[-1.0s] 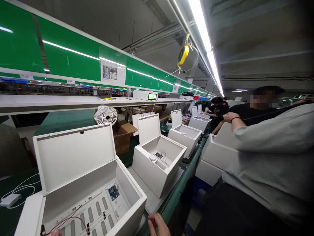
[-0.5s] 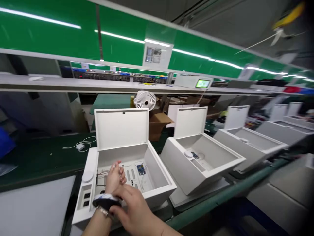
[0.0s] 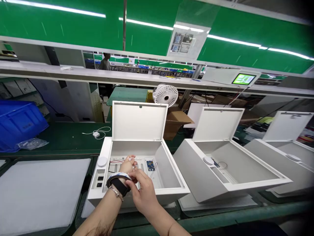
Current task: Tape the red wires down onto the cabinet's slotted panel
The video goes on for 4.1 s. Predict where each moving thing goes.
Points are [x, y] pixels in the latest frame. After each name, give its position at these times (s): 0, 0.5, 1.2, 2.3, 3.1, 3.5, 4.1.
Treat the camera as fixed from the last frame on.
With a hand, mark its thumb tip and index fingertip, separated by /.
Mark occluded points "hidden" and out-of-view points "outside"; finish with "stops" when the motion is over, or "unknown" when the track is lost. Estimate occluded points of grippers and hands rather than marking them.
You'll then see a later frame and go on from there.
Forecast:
black tape roll with yellow core: [119, 177] [130, 166] [129, 174] [140, 148] [140, 154] [138, 171] [134, 175]
small white glue bottle: [130, 159] [131, 169] [133, 183] [126, 151] [123, 155] [125, 155] [130, 155]
left hand: [134, 156]/[136, 157] [137, 158]/[135, 156] [136, 171]/[134, 162] [127, 143]/[130, 145] [122, 144]/[124, 144] [124, 145]/[126, 145] [132, 146]/[134, 146]
right hand: [130, 181]/[128, 179] [139, 172]/[138, 172] [139, 180]/[138, 178] [146, 148]/[147, 151] [147, 149]/[147, 150] [135, 158]/[136, 164] [129, 167]/[130, 169]

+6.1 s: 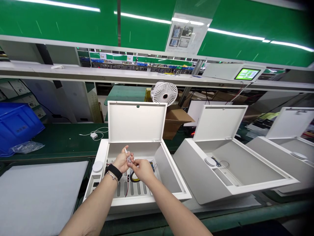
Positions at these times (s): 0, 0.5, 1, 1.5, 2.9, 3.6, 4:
black tape roll with yellow core: [135, 176] [134, 175] [135, 175] [135, 175] [132, 151] [140, 155] [138, 157]
small white glue bottle: [128, 157] [127, 156] [128, 156] [127, 155] [125, 151] [127, 152] [128, 152]
left hand: [131, 151]/[131, 147] [130, 148]/[131, 147] [130, 148]/[132, 148] [130, 149]/[132, 147] [128, 147]/[128, 153] unknown
right hand: [130, 163]/[134, 169] [130, 162]/[133, 168] [129, 163]/[133, 167] [129, 163]/[135, 168] [143, 154]/[143, 149] [143, 155]/[142, 152] [141, 155]/[139, 153]

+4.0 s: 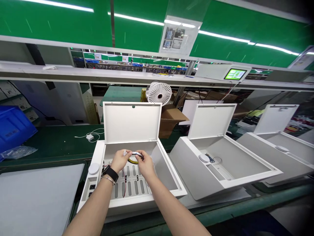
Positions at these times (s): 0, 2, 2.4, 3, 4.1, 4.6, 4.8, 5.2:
black tape roll with yellow core: [135, 157] [133, 161] [133, 162] [132, 161] [133, 159] [134, 164] stops
left hand: [133, 152]/[132, 153] [134, 157]/[132, 156] [134, 158]/[133, 156] [133, 153]/[132, 152] [132, 152]/[132, 151] [134, 154]/[134, 153] stops
right hand: [138, 155]/[136, 153] [136, 159]/[136, 156] [133, 160]/[134, 157] [136, 160]/[137, 153] [137, 154]/[136, 153] [135, 156]/[135, 157] [137, 156]/[136, 158] [138, 154]/[137, 157]

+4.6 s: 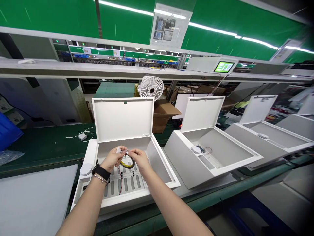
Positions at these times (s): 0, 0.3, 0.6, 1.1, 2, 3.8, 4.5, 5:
left hand: [127, 151]/[127, 150] [128, 152]/[128, 151] [127, 151]/[128, 151] [129, 153]/[128, 152] [125, 151]/[126, 150] [130, 155]/[129, 153] stops
right hand: [129, 153]/[128, 154] [130, 152]/[130, 155] [131, 150]/[130, 153] [131, 153]/[131, 155] [131, 151]/[131, 152] [213, 228]/[207, 226] [216, 226]/[211, 223] [206, 217]/[208, 216]

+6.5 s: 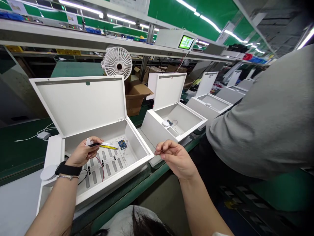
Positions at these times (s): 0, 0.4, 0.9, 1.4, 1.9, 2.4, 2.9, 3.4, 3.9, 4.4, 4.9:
black tape roll with yellow core: [104, 146] [105, 146] [105, 146] [105, 146] [104, 146] [105, 152] [106, 157] [106, 157] [108, 153] [106, 148] [104, 146]
small white glue bottle: [89, 142] [89, 141] [89, 141] [88, 141] [89, 141] [89, 145] [94, 147] [97, 146] [95, 147] [90, 144] [91, 143]
left hand: [100, 145]/[100, 143] [100, 145]/[100, 143] [100, 145]/[100, 142] [100, 145]/[100, 143] [100, 145]/[100, 143] [99, 151]/[100, 149] [104, 154]/[106, 151] [105, 153]/[109, 151] [105, 153]/[107, 152] [102, 149]/[102, 148] [102, 147]/[101, 145]
right hand: [162, 155]/[165, 150] [166, 153]/[171, 149] [169, 151]/[172, 146] [168, 150]/[166, 146] [175, 157]/[175, 153] [132, 157]/[129, 154] [114, 157]/[112, 159] [115, 156]/[115, 157] [116, 154]/[117, 155] [151, 155]/[151, 157] [181, 166]/[179, 167]

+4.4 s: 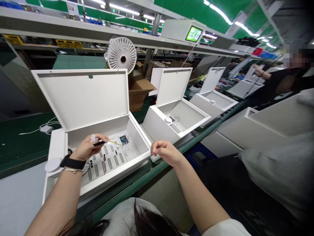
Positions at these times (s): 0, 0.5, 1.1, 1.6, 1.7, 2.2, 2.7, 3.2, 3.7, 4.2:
left hand: [105, 143]/[106, 142] [105, 142]/[104, 140] [105, 142]/[104, 138] [105, 142]/[104, 139] [105, 142]/[104, 138] [104, 142]/[103, 138] [104, 142]/[103, 137] [104, 142]/[103, 138] [105, 141]/[106, 137] [109, 141]/[112, 135]
right hand: [154, 151]/[155, 152] [183, 163]/[180, 163] [188, 169]/[183, 168] [194, 174]/[194, 169] [195, 173]/[195, 169] [196, 169]/[193, 166] [194, 167]/[193, 164] [195, 171]/[195, 170] [193, 164]/[194, 164] [170, 150]/[168, 150]

